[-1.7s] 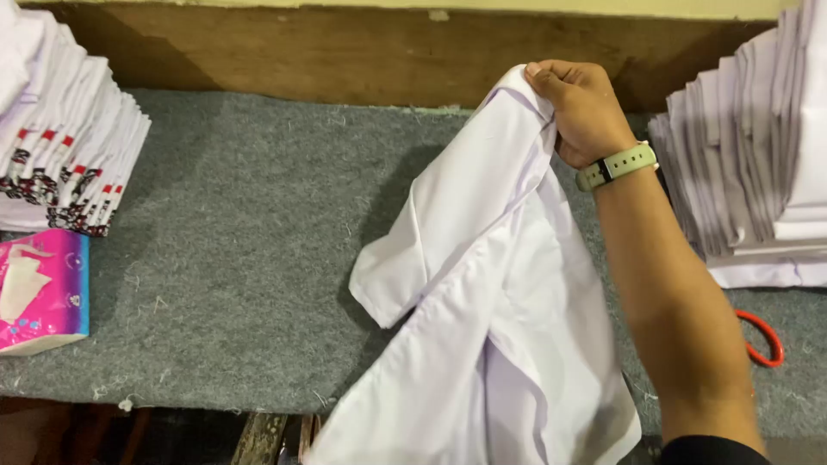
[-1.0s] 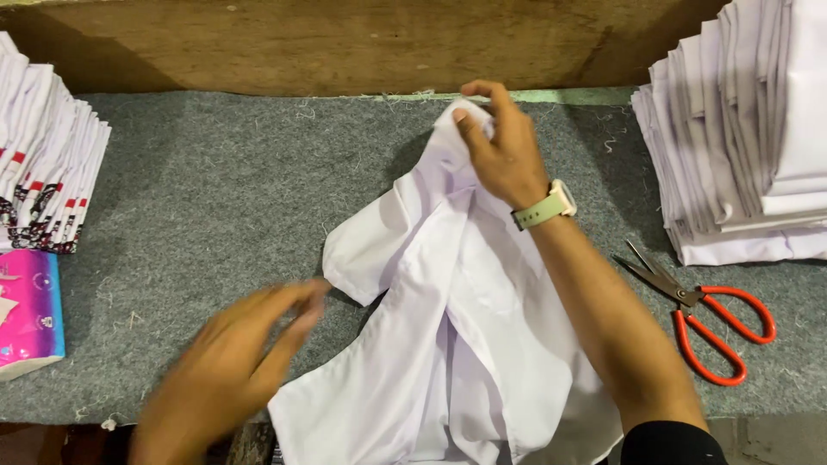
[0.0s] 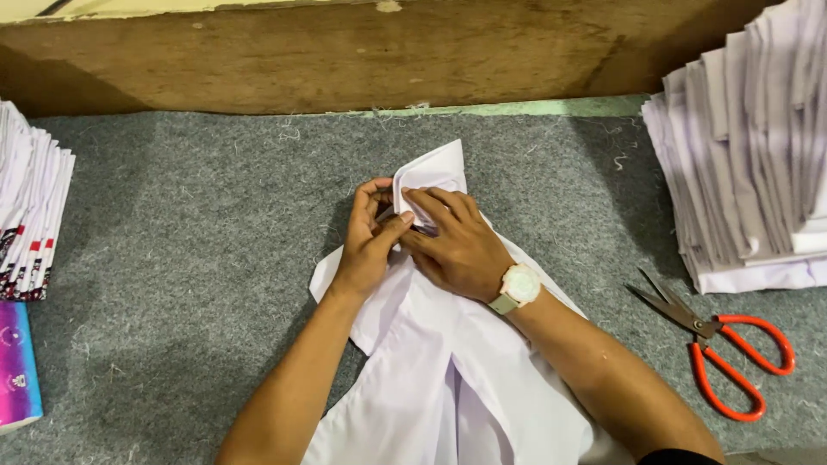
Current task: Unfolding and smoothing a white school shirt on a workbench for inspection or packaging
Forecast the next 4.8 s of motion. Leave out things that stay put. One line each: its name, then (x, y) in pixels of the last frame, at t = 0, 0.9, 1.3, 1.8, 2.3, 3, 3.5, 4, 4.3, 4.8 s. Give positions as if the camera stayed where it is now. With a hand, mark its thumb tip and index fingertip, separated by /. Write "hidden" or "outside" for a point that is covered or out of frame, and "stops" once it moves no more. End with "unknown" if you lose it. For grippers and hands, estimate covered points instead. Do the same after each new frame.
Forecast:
white collared school shirt: (439, 338) (438, 330) (439, 331) (439, 327) (441, 329) (444, 390) outside outside outside (448, 326)
left hand: (409, 214)/(391, 181) (430, 226)/(383, 187) (397, 223)/(386, 205) (390, 217)/(398, 208) (410, 216)/(393, 204) (201, 375)/(211, 332) unknown
right hand: (407, 250)/(399, 234) (430, 224)/(436, 195) (448, 212)/(448, 184) (448, 209)/(462, 196) (452, 210)/(452, 198) (693, 454)/(649, 440) unknown

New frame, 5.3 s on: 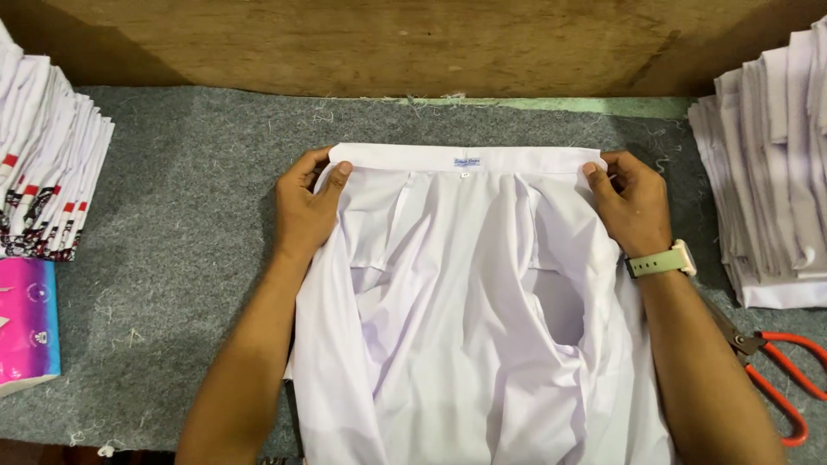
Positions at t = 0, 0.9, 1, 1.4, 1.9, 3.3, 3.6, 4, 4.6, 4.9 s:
white collared school shirt: (465, 316) (462, 320) (463, 323) (465, 343) (454, 351) (453, 352) (454, 350) (456, 344) (454, 336) (453, 333)
left hand: (347, 162)/(343, 150) (338, 162)/(329, 147) (337, 153)/(342, 144) (436, 169)/(437, 156) (489, 227)/(481, 201) (475, 224)/(464, 218) (476, 226)/(459, 217) (475, 229)/(459, 222) (478, 236)/(463, 228) (474, 236)/(467, 226)
right hand: (591, 168)/(591, 166) (585, 172)/(585, 168) (587, 172)/(584, 166) (539, 174)/(539, 161) (488, 217)/(492, 209) (481, 238)/(483, 235) (476, 241)/(480, 232) (483, 238)/(488, 236) (495, 224)/(501, 230) (487, 233)/(497, 238)

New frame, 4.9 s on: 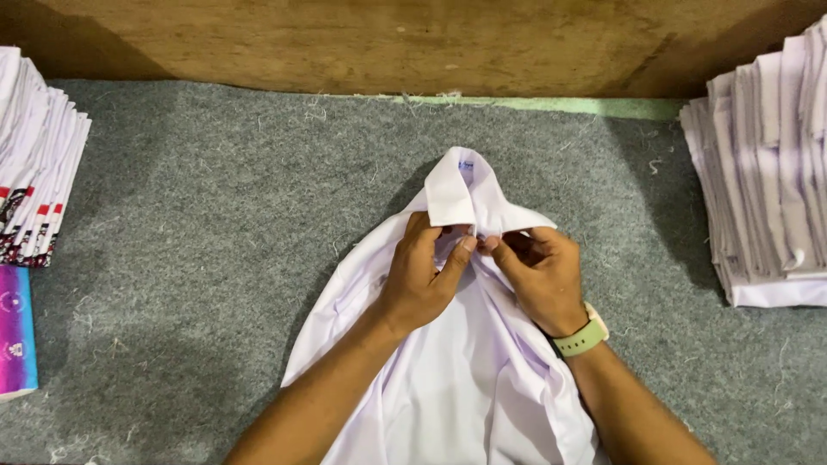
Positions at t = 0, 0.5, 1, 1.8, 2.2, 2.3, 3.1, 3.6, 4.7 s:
left hand: (473, 241)/(466, 230) (477, 236)/(463, 222) (475, 226)/(469, 219) (470, 232)/(464, 230) (473, 229)/(473, 234) (471, 231)/(471, 236) (476, 242)/(490, 225) (476, 250)/(475, 213) (467, 228)/(469, 224)
right hand: (484, 237)/(494, 241) (472, 238)/(478, 249) (483, 238)/(489, 235) (485, 234)/(491, 235) (479, 236)/(484, 237) (477, 237)/(481, 238) (486, 234)/(491, 237) stops

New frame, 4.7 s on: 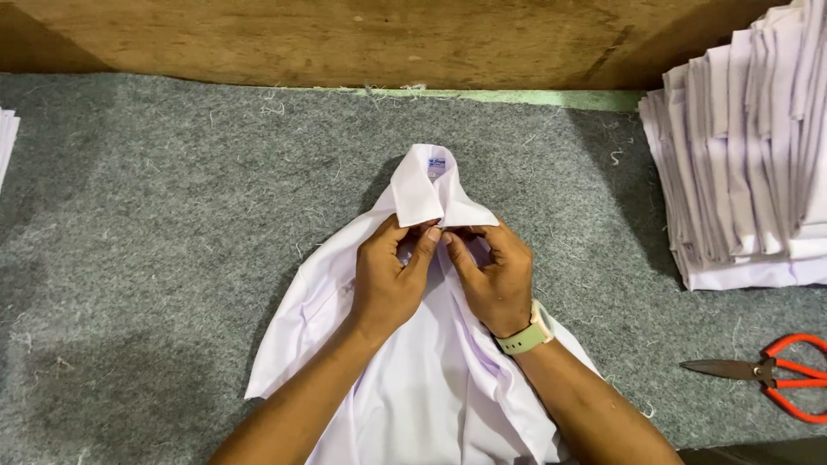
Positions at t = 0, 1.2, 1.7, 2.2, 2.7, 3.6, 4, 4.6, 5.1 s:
left hand: (433, 225)/(436, 220) (434, 234)/(440, 224) (436, 235)/(439, 224) (433, 238)/(437, 225) (432, 235)/(434, 220) (428, 237)/(434, 222) (439, 240)/(429, 231) (435, 224)/(429, 233) (429, 223)/(428, 240)
right hand: (448, 232)/(456, 229) (445, 233)/(455, 216) (444, 231)/(454, 218) (442, 232)/(453, 216) (442, 236)/(453, 215) (438, 240)/(450, 214) (442, 236)/(450, 214) (438, 241)/(454, 211) (435, 242)/(449, 213)

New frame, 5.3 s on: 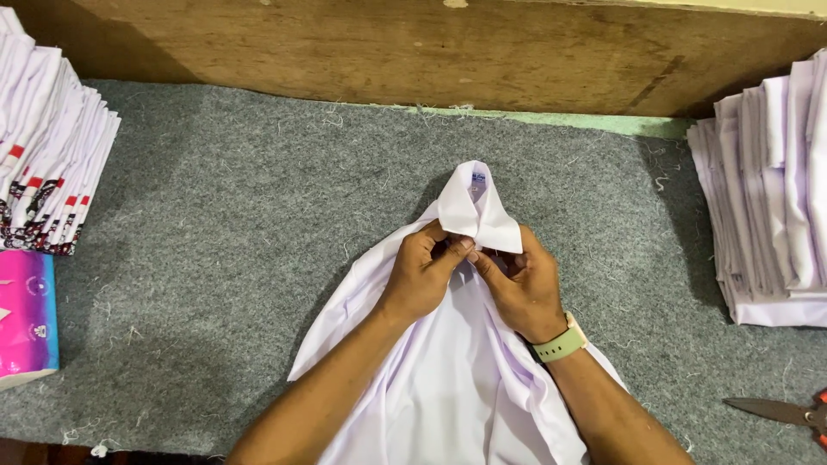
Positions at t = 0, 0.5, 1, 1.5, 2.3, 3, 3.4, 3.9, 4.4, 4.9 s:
left hand: (474, 235)/(471, 248) (471, 228)/(467, 246) (465, 232)/(473, 241) (464, 236)/(470, 244) (471, 241)/(468, 254) (472, 235)/(470, 251) (477, 244)/(477, 259) (479, 243)/(482, 251) (464, 245)/(461, 245) (454, 246)/(453, 247)
right hand: (474, 252)/(488, 228) (475, 253)/(482, 247) (474, 248)/(474, 241) (475, 250)/(477, 241) (479, 252)/(481, 242) (475, 253)/(478, 241) (478, 255)/(483, 239) (481, 258)/(484, 236) (475, 254)/(481, 243) (467, 253)/(470, 251)

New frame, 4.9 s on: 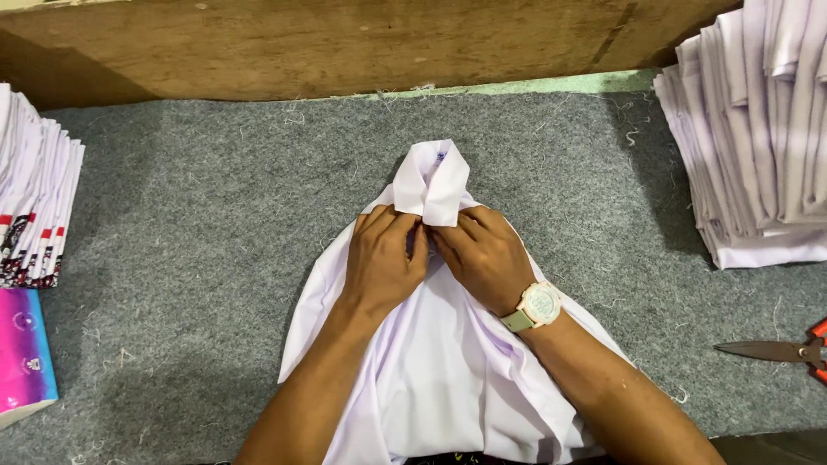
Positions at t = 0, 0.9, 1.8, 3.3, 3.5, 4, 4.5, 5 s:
left hand: (420, 228)/(420, 228) (419, 233)/(420, 231) (422, 235)/(419, 250) (419, 237)/(421, 245) (421, 232)/(425, 240) (426, 248)/(424, 242) (371, 184)/(402, 163) (398, 235)/(403, 227)
right hand: (435, 233)/(438, 230) (431, 236)/(445, 236) (436, 246)/(442, 234) (437, 244)/(436, 229) (442, 242)/(439, 226) (442, 245)/(441, 227) (481, 192)/(445, 163) (471, 234)/(458, 221)

